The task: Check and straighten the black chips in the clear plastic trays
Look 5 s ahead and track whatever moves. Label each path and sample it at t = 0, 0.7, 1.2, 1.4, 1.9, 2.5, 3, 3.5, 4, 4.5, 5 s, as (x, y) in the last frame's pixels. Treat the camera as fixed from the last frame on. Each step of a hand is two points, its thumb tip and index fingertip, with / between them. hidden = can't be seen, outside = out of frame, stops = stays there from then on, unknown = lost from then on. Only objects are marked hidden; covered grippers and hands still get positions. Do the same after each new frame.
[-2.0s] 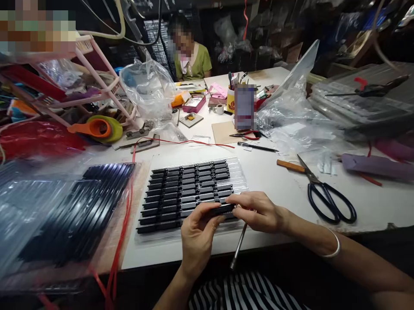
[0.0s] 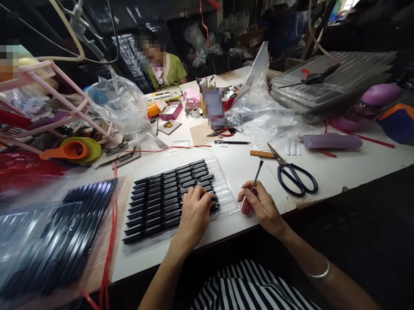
red-handled screwdriver: (253, 187) (263, 189) (250, 214) (239, 219) (216, 235) (232, 221) (238, 230) (234, 232) (226, 235) (230, 208) (246, 220)
black connector chip: (210, 199) (202, 234) (205, 241) (203, 240) (201, 238) (191, 233) (211, 245) (211, 247) (212, 251) (211, 236) (212, 239)
left hand: (212, 197)/(216, 199) (209, 237)/(207, 219) (212, 237)/(212, 221) (212, 235)/(212, 223) (197, 238)/(202, 226) (192, 235)/(190, 220) (212, 250)/(197, 232) (210, 251)/(199, 235) (214, 257)/(216, 240) (218, 241)/(217, 219) (221, 232)/(225, 222)
right hand: (248, 190)/(244, 189) (258, 189)/(256, 189) (237, 225)/(234, 223) (231, 229)/(228, 234) (210, 251)/(203, 236) (218, 235)/(212, 225) (222, 247)/(219, 240) (221, 254)/(220, 245) (219, 255)/(226, 256) (227, 230)/(219, 220) (229, 236)/(222, 230)

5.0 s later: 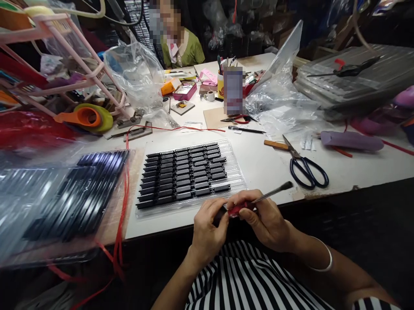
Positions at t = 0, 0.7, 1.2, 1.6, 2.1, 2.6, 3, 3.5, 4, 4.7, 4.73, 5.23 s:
clear plastic tray of black chips: (189, 177) (189, 177) (189, 177) (189, 177) (189, 177) (189, 177) (189, 177) (189, 177) (189, 177) (202, 174) (203, 176) (198, 177)
red-handled screwdriver: (259, 199) (258, 209) (237, 203) (236, 173) (256, 178) (250, 193) (234, 193) (280, 196) (251, 185) (258, 186) (264, 183) (248, 170)
black connector chip: (220, 214) (228, 212) (222, 203) (220, 182) stops
black connector chip: hidden (183, 197) (183, 197) (182, 195) (181, 184) (197, 211) (203, 214) (199, 206) (169, 193) (184, 197) stops
left hand: (227, 210)/(232, 202) (231, 213)/(238, 205) (204, 212)/(203, 191) (177, 193)/(181, 188) (174, 191)/(176, 187) (199, 213)/(206, 199) (209, 217)/(209, 202) (200, 212)/(198, 199) (176, 189)/(173, 182) (151, 196)/(151, 189) (152, 196)/(151, 189) (152, 200)/(152, 191)
right hand: (241, 211)/(234, 206) (241, 218)/(230, 218) (231, 208)/(226, 207) (230, 177)/(227, 174) (246, 177)/(242, 175) (235, 191)/(230, 187) (229, 203)/(220, 199) (256, 203)/(246, 191) (245, 188)/(244, 171) (253, 192)/(252, 178) (257, 189)/(257, 173) (247, 175)/(247, 161)

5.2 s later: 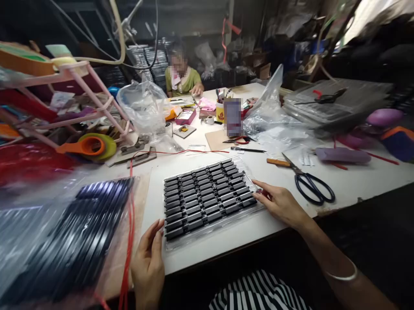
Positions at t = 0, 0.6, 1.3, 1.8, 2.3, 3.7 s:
clear plastic tray of black chips: (210, 200) (212, 198) (217, 195) (214, 198) (211, 193) (211, 188)
red-handled screwdriver: (257, 189) (252, 181) (264, 173) (267, 159) (268, 160) (267, 173)
left hand: (162, 230)/(160, 219) (163, 234)/(162, 224) (165, 235)/(165, 223) (169, 197)/(167, 191) (149, 191)/(152, 184) (140, 192)/(149, 184)
right hand: (258, 194)/(254, 179) (253, 184)/(248, 177) (264, 179)/(263, 172) (246, 163)/(246, 163) (249, 167)/(241, 162) (250, 161)/(246, 149)

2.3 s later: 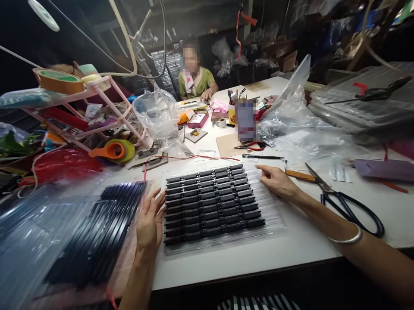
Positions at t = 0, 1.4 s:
red-handled screwdriver: (285, 171) (282, 187)
left hand: (156, 198)/(160, 191) (146, 200)/(156, 191)
right hand: (261, 177)/(253, 170) (262, 171)/(258, 157)

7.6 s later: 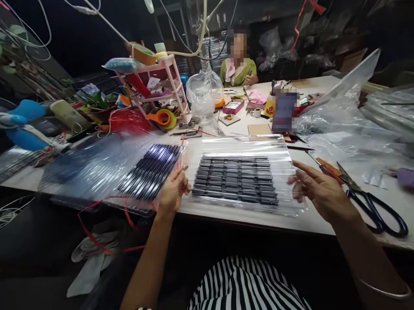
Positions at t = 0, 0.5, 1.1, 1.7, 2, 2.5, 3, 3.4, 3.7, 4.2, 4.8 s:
empty clear ribbed plastic tray: (238, 172) (240, 179) (239, 182) (244, 185) (244, 183) (237, 183) (238, 180) (237, 180) (237, 179) (235, 179) (233, 180)
left hand: (186, 171)/(188, 168) (198, 175)/(196, 170) (195, 172)/(195, 165) (201, 179)/(200, 170) (219, 182)/(219, 166) (232, 181)/(221, 165) (235, 185)/(233, 165) (236, 193)/(237, 169) stops
right hand: (299, 170)/(290, 161) (289, 181)/(289, 173) (282, 175)/(274, 164) (282, 167)/(279, 156) (285, 165)/(284, 153) (282, 175)/(270, 163) (288, 178)/(283, 166) (297, 197)/(291, 190) (294, 179)/(288, 188) (283, 168)/(289, 176) (281, 175)/(285, 167)

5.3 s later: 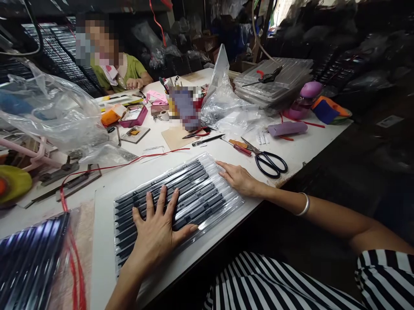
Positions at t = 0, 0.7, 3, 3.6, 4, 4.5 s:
clear plastic tray of black chips: (176, 207) (176, 207) (182, 212) stops
right hand: (220, 171)/(214, 160) (198, 189)/(192, 166) (204, 159)/(211, 161) (191, 171)/(181, 168) (179, 180)/(176, 175) (178, 176)/(178, 178)

